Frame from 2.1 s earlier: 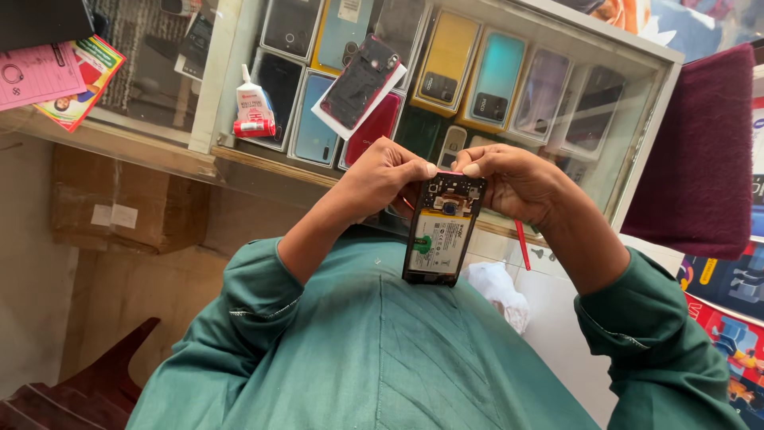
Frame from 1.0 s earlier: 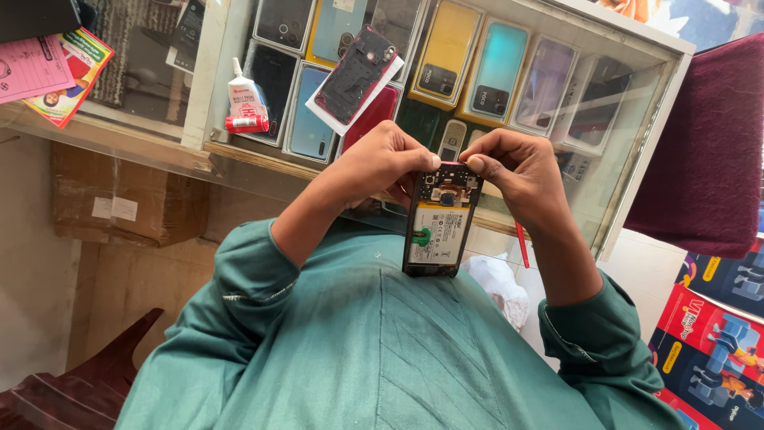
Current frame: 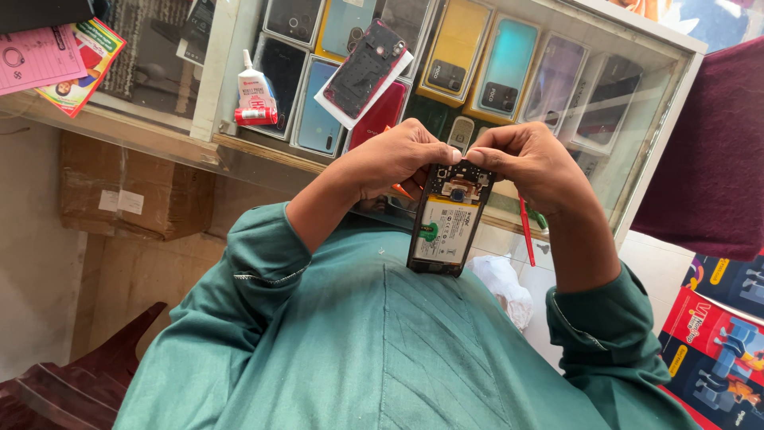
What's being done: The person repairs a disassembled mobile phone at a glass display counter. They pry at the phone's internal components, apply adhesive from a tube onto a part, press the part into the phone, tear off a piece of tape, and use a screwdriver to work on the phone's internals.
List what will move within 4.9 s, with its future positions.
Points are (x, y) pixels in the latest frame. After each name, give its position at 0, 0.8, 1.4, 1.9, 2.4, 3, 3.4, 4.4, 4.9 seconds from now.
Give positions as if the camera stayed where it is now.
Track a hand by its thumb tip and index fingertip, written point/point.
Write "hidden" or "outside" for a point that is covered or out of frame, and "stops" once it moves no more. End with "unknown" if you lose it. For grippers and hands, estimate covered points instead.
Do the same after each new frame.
opened phone with exposed battery: (450, 219) (465, 204) (462, 160) (459, 151) (448, 141) (461, 147) (496, 167) (468, 208) (471, 214)
left hand: (456, 152)/(449, 179) (448, 145)/(465, 167) (421, 109)/(448, 119) (407, 104)/(435, 118) (386, 107)/(418, 117) (396, 109)/(426, 107) (430, 133)/(415, 77) (430, 164)/(438, 152) (448, 191)/(451, 169)
right hand: (473, 155)/(470, 162) (488, 140)/(482, 148) (454, 223)/(463, 179) (449, 221)/(510, 151) (455, 207)/(448, 197) (474, 189)/(471, 194) (529, 194)/(549, 189) (486, 209)/(514, 203) (484, 215)/(507, 203)

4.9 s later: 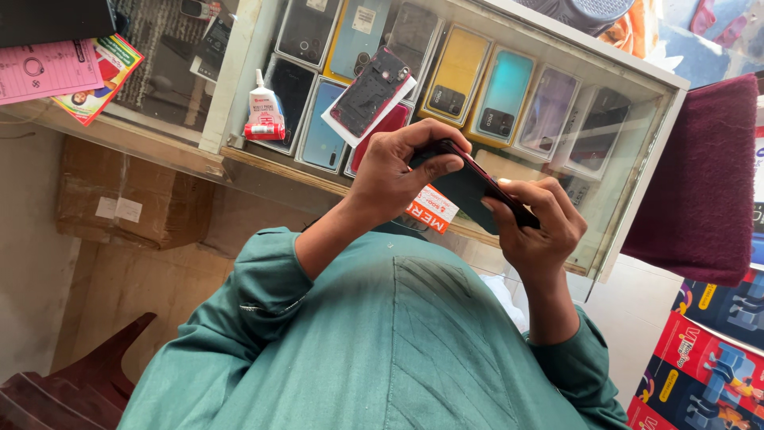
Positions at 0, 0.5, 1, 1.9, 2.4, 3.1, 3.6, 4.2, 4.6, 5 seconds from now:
opened phone with exposed battery: (477, 188) (475, 186) (475, 183) (498, 183) (493, 159) (469, 162) (456, 200) (459, 210) (456, 210) (458, 183)
left hand: (460, 165)/(463, 147) (464, 156)/(466, 142) (474, 151)/(472, 139) (481, 165)/(482, 149) (452, 163)/(482, 144) (418, 146)/(446, 146) (421, 161)/(445, 170) (436, 159)/(454, 176) (431, 154)/(453, 175) (416, 121)/(455, 161)
right hand: (487, 191)/(507, 180) (485, 190)/(505, 177) (488, 186)/(506, 173) (509, 192)/(534, 190) (495, 197)/(512, 197) (442, 228)/(463, 198) (502, 173)/(497, 145) (494, 166)/(484, 169) (489, 168)/(481, 171) (485, 146)/(475, 150)

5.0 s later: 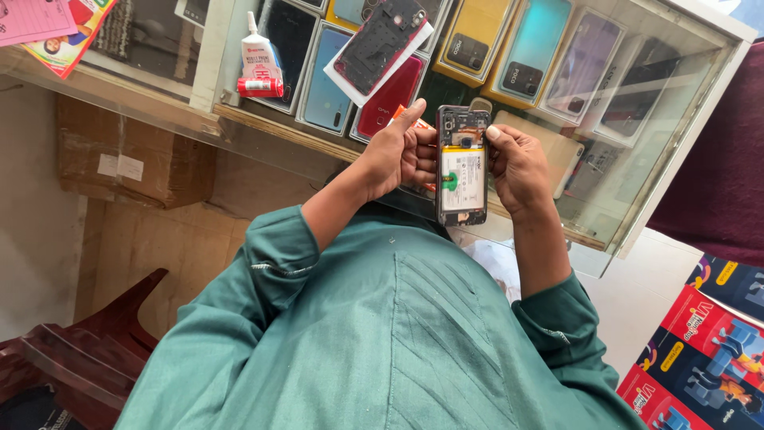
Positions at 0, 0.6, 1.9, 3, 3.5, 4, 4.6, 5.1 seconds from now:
opened phone with exposed battery: (462, 166) (481, 162) (438, 160) (479, 199) stops
white and red adhesive tube: (260, 68) (260, 68) (260, 68) (260, 68) (260, 68) (260, 68) (260, 68) (291, 82)
small white tube cap: (252, 21) (252, 21) (252, 21) (252, 21) (252, 21) (252, 21) (252, 21) (339, 84)
left hand: (417, 100)/(459, 145) (410, 100)/(443, 115) (393, 138)/(392, 129) (428, 178)/(426, 172) (429, 173)/(422, 171) (428, 171)/(425, 167) (344, 121)/(343, 123) (298, 63)/(271, 23)
right hand: (494, 129)/(482, 132) (514, 131)/(500, 130) (462, 128)/(454, 131) (461, 408)/(490, 397) outside (552, 221)/(568, 222) outside (490, 229)/(496, 231)

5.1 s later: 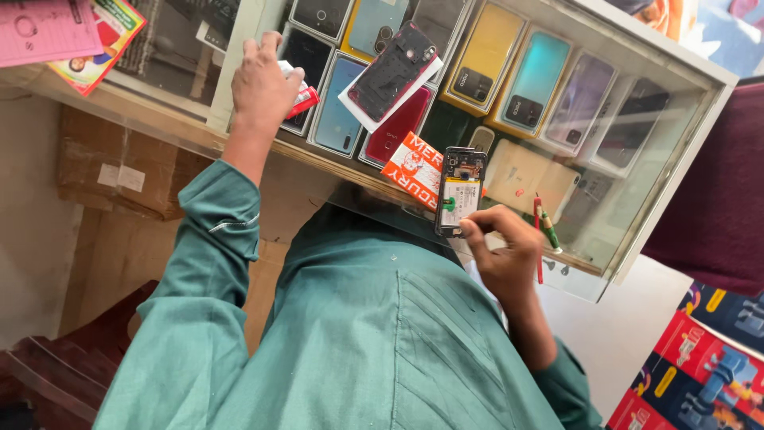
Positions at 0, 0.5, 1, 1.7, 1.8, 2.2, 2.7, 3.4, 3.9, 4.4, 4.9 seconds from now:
opened phone with exposed battery: (460, 192) (484, 191) stops
white and red adhesive tube: (294, 90) (434, 166) (536, 213) (621, 208) (618, 205) (582, 203) (556, 204) (551, 193) (537, 177) (575, 183) (564, 220)
small white tube cap: (345, 103) (421, 154) (498, 205) (479, 153) (476, 134) (482, 122) hidden hidden (479, 123) stops
thin dark phone frame strip: hidden hidden hidden hidden hidden hidden hidden hidden hidden (447, 190) (460, 258)
left hand: (301, 73)/(278, 38) (432, 145)/(410, 127) (502, 216)/(504, 206) (473, 157)/(470, 147) (476, 133)/(473, 123) (479, 149)/(480, 128) (484, 152)/(480, 147) (480, 151)/(482, 147) (450, 152)/(446, 150) (453, 139)/(456, 133) (475, 197)/(484, 191)
right hand: (465, 219)/(471, 221) (413, 208)/(434, 166) (534, 210)/(514, 205) (626, 202)/(595, 185) (626, 201)/(593, 186) (589, 198)/(552, 181) (565, 197)/(529, 182) (558, 187)/(525, 174) (549, 169)/(509, 158) (586, 175)/(545, 165) (581, 216)/(547, 197)

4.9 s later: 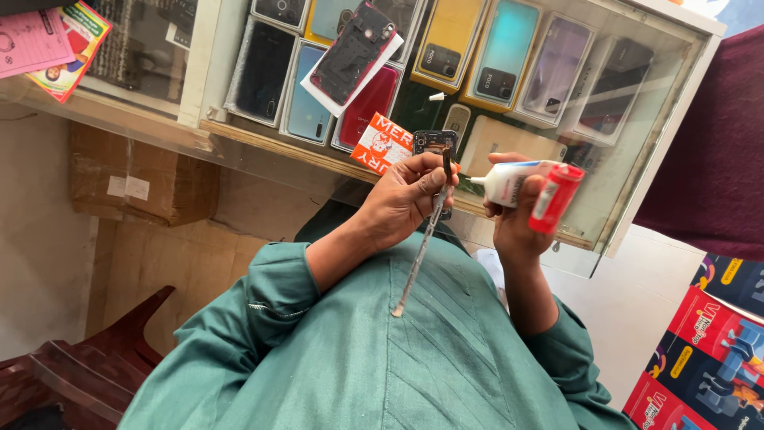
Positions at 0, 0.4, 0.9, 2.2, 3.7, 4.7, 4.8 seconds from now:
white and red adhesive tube: (530, 189) (507, 206) (497, 207) (500, 203) (500, 194) (489, 217) (490, 217)
thin dark phone frame strip: (426, 236) (409, 235) (410, 235) (410, 231) (414, 230) (410, 236) (410, 236)
left hand: (437, 172)/(447, 166) (437, 175)/(447, 176) stops
right hand: (543, 182)/(514, 167) (500, 194)/(508, 210) (475, 196)/(488, 194) (490, 184)/(496, 194) (499, 172)/(497, 178) (483, 196)/(490, 180) (482, 198)/(491, 180)

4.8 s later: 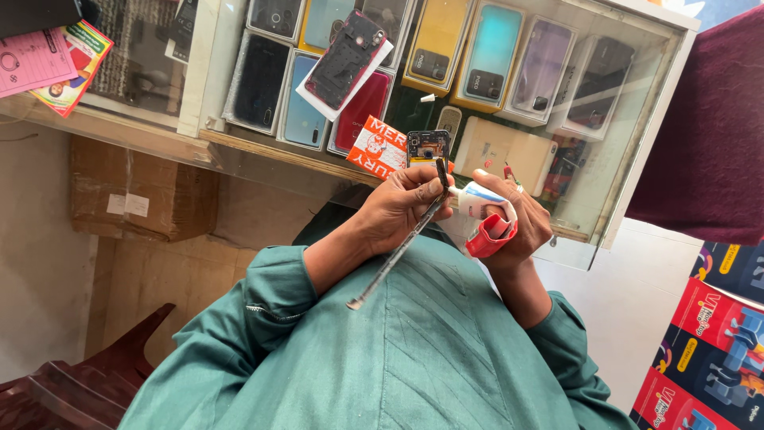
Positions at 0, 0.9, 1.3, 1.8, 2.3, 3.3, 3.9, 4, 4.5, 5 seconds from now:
white and red adhesive tube: (485, 214) (482, 227) (475, 233) (471, 235) (469, 237) (470, 259) (472, 265) (471, 265) (470, 269) (468, 277)
thin dark phone frame strip: (408, 238) (404, 238) (409, 235) (407, 232) (410, 233) (418, 240) (422, 236) (422, 235) (422, 225) (420, 218)
left hand: (435, 181)/(445, 178) (436, 182)/(446, 182) (435, 180)/(447, 179) (435, 179)/(448, 174) (435, 178)/(448, 172) (423, 173)/(433, 163) (424, 169)/(432, 160) (423, 167)/(432, 158) (418, 154)/(428, 146) (415, 150)/(423, 140)
right hand: (476, 195)/(485, 178) (467, 209)/(479, 205) (473, 210)/(474, 201) (471, 212)/(469, 197) (466, 215)/(466, 203) (454, 240)/(454, 219) (455, 252)/(457, 244) (456, 247)/(455, 235) (454, 260)/(449, 231) (453, 267)/(448, 238)

